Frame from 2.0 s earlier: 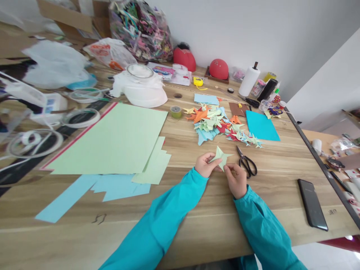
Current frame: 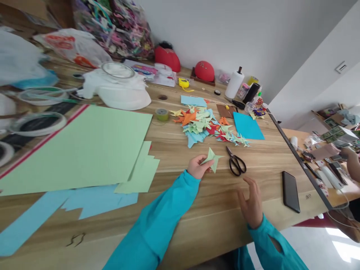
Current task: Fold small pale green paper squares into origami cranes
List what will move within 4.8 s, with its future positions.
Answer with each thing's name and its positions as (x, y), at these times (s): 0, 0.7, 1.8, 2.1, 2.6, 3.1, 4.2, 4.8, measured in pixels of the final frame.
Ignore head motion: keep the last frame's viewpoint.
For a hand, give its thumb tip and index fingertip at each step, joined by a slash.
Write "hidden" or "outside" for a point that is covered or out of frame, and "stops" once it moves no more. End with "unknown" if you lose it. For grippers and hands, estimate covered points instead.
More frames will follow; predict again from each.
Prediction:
left hand: (217, 162)/(211, 162) (216, 161)/(210, 163) (214, 159)/(212, 160) (214, 160)/(209, 167) (217, 170)/(218, 155) (214, 165)/(217, 158) (214, 162)/(212, 163) (215, 162)/(211, 164)
right hand: (241, 190)/(243, 179) (217, 166)/(213, 160) (214, 163)/(214, 164) (215, 163)/(213, 167) (221, 158)/(222, 152) (220, 160)/(218, 158) (216, 164)/(214, 163) (215, 165)/(213, 163)

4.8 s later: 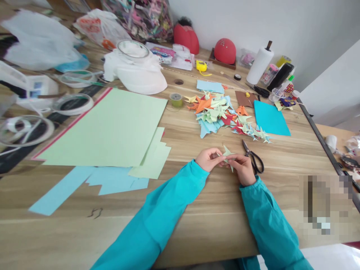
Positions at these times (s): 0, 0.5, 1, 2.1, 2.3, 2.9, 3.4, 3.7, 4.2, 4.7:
left hand: (228, 157)/(223, 158) (228, 155)/(222, 157) (229, 156)/(221, 157) (227, 155)/(220, 157) (227, 155)/(220, 156) (227, 152)/(220, 151) (229, 158)/(222, 152) (228, 157)/(222, 151) (230, 160)/(224, 152) (226, 159)/(226, 149)

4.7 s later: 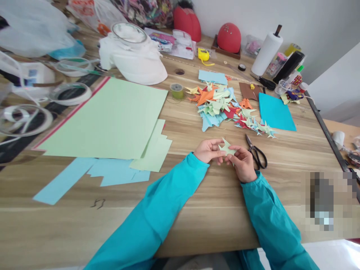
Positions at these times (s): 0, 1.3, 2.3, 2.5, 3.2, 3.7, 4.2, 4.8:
left hand: (229, 153)/(229, 144) (230, 158)/(230, 146) (230, 155)/(228, 145) (232, 159)/(229, 145) (227, 150)/(226, 140) (230, 152)/(224, 148) (230, 153)/(224, 150) (231, 157)/(226, 154)

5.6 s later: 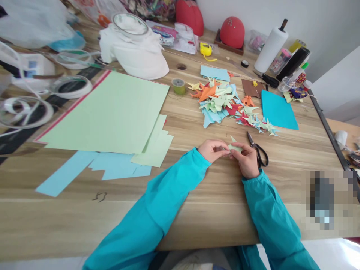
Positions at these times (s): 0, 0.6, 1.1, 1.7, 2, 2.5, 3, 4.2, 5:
left hand: (232, 153)/(230, 152) (232, 151)/(225, 149) (231, 150)/(224, 147) (230, 148)/(223, 147) stops

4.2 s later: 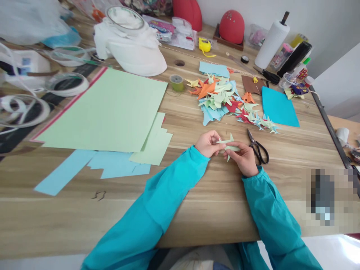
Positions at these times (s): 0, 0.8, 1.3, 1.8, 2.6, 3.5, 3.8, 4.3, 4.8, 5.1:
left hand: (230, 146)/(219, 141) (231, 148)/(221, 143) (233, 149)/(225, 145) (231, 142)/(228, 142) (231, 148)/(230, 141) (230, 145)/(229, 139) (229, 145)/(229, 136) (229, 140)/(227, 133) (229, 149)/(228, 134) (230, 146)/(226, 131)
right hand: (228, 152)/(227, 145) (228, 151)/(227, 145) (228, 151)/(228, 145) (230, 149)/(230, 144) (229, 151)/(229, 146) (230, 149)/(231, 144) (231, 148)/(232, 139) (230, 151)/(230, 143) (234, 146)/(235, 139) (234, 147)/(235, 135)

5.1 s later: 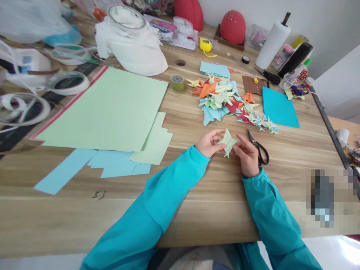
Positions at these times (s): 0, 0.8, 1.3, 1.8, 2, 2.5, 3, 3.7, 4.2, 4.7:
left hand: (230, 147)/(227, 131) (232, 153)/(231, 149) (230, 144)/(231, 140) (229, 142)/(228, 137) (229, 144)/(228, 138) (230, 146)/(229, 140) (231, 148)/(229, 143) stops
right hand: (234, 147)/(236, 135) (232, 149)/(233, 147) (232, 149)/(232, 147) (229, 153)/(228, 146) (230, 152)/(228, 146) (227, 153)/(226, 148) (232, 148)/(233, 148) stops

